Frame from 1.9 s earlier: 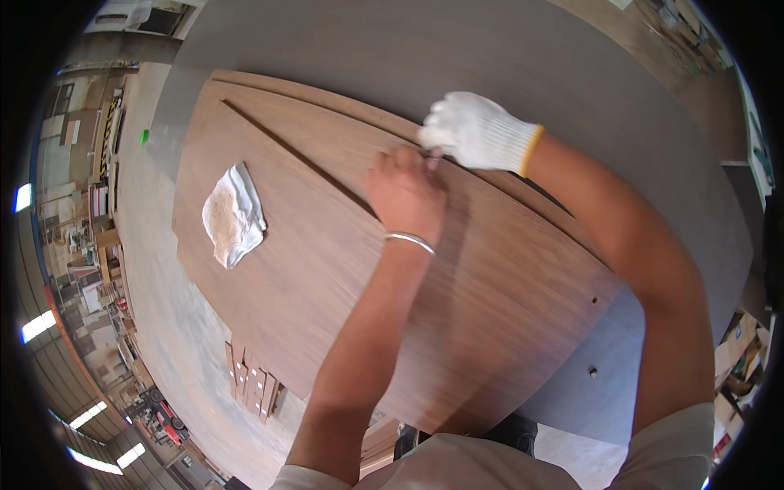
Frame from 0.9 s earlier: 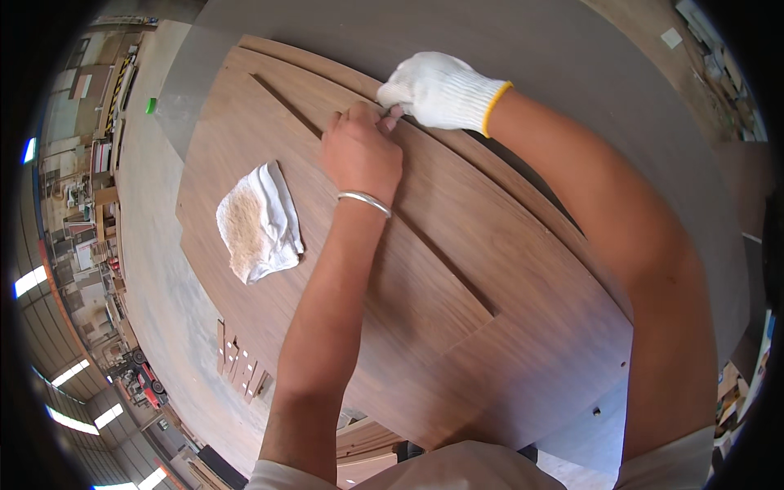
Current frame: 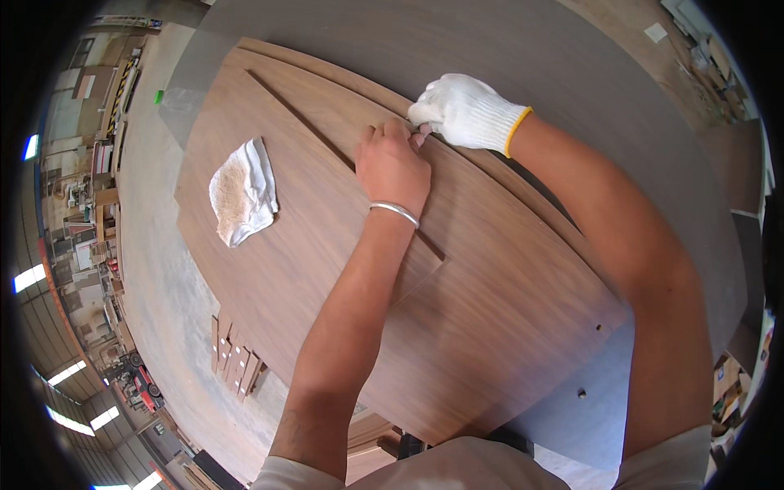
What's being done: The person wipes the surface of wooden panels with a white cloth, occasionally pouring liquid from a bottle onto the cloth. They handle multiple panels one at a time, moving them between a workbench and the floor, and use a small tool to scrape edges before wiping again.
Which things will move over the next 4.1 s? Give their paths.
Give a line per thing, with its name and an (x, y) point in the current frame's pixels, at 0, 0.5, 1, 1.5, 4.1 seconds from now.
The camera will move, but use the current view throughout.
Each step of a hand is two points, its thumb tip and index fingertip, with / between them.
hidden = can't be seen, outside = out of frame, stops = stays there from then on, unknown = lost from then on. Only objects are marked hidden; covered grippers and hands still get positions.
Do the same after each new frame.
small metal scraper: (415, 130) (489, 182) (515, 204) (571, 257) (455, 436)
left hand: (416, 133)/(406, 144) (484, 182)/(477, 196) (514, 210)/(509, 219) (571, 264)/(569, 274) (363, 417)/(375, 407)
right hand: (428, 122)/(436, 123) (494, 170)/(502, 172) (527, 191)/(525, 196) (578, 251)/(585, 253) (456, 438)/(459, 436)

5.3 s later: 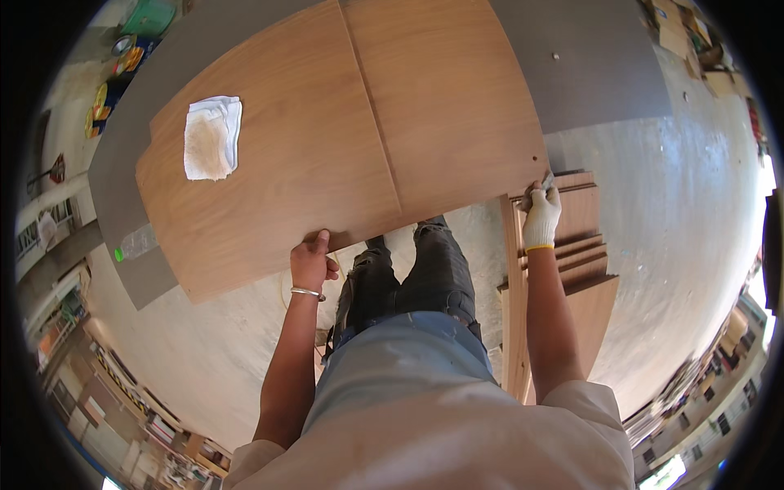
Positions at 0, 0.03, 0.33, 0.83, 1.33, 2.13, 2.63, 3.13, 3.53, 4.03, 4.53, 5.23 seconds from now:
small metal scraper: (546, 181) (548, 182) (549, 189) (533, 186) (353, 237) (406, 219) (362, 236) (301, 260) (239, 283) (225, 292) (203, 327) (176, 293)
left hand: (326, 234)/(328, 249) (328, 231)/(330, 246) (338, 281)/(339, 250) (291, 287)/(283, 256) (289, 282)/(287, 252) (278, 294)/(286, 272) (282, 300)/(288, 280) (266, 313)/(269, 296) (206, 296)/(202, 277) (223, 323)/(218, 303) (209, 337)/(207, 328) (182, 273)/(187, 279)
right hand: (535, 188)/(537, 185) (535, 186)/(538, 183) (548, 195)/(544, 189) (535, 182)/(539, 175) (365, 237)/(372, 230) (425, 214)/(436, 208) (384, 232)/(394, 225) (326, 260)/(333, 254) (263, 282)/(267, 277) (251, 286)/(256, 283) (220, 324)/(223, 321) (211, 309)/(206, 283)

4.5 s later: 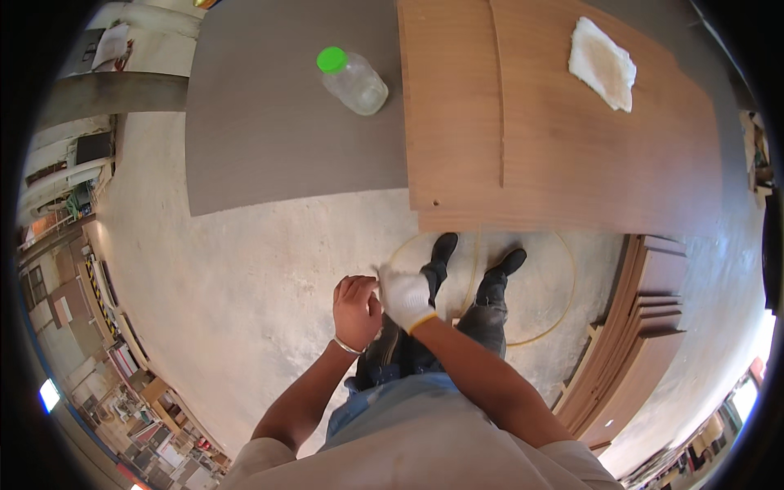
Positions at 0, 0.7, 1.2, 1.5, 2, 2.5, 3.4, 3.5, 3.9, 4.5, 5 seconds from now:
stained white cloth: (603, 64) (603, 64) (603, 64) (595, 58) (583, 65) (558, 59) (601, 114) (581, 113) (614, 145) (567, 117) (522, 67)
clear plastic bottle with green cap: (353, 81) (353, 81) (353, 81) (348, 82) (350, 96) (347, 85) (352, 117) (356, 118) (386, 99) (451, 41) outside
small metal scraper: (380, 277) (364, 205) (303, 146) stops
left hand: (371, 296)/(377, 281) (357, 183)/(358, 197) (336, 165)/(322, 153) (343, 112)/(305, 96) (353, 111)/(332, 110) (362, 105)/(336, 94) (364, 129)/(340, 112) (364, 132)/(341, 114) (387, 116)/(363, 95) (425, 71)/(438, 45) (420, 15)/(421, 8)
right hand: (381, 282)/(388, 279) (412, 253)/(413, 213) (599, 155)/(597, 127) (585, 91)/(583, 75) (622, 82)/(598, 68) (592, 73)/(559, 52) (623, 113)/(579, 77) (624, 124)/(582, 90) (665, 183)/(609, 126) (595, 115)/(558, 98) (576, 70)/(516, 50)

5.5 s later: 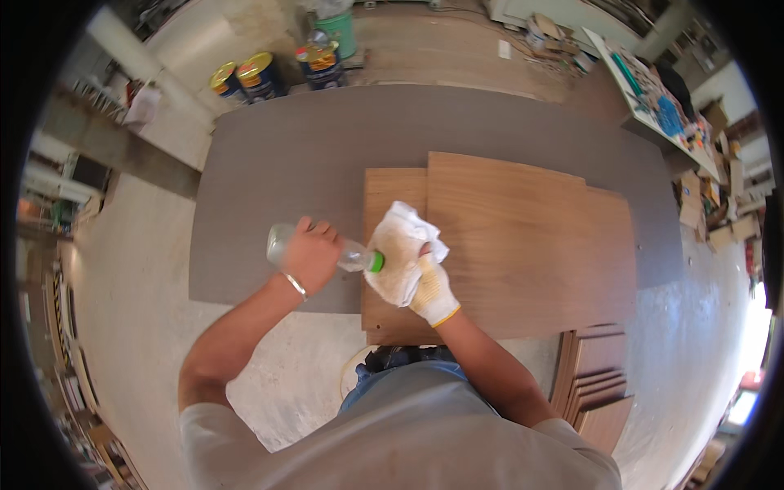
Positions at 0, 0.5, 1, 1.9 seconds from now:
stained white cloth: (402, 252) (502, 289) (579, 278) (574, 180)
clear plastic bottle with green cap: (323, 251) (319, 243) (336, 240) (336, 240)
left hand: (327, 254)/(329, 250) (326, 249)/(312, 240) (485, 289)/(488, 263) (495, 300)/(494, 276)
right hand: (426, 241)/(393, 239) (532, 291)/(509, 278) (563, 287)/(580, 273) (565, 189)/(577, 177)

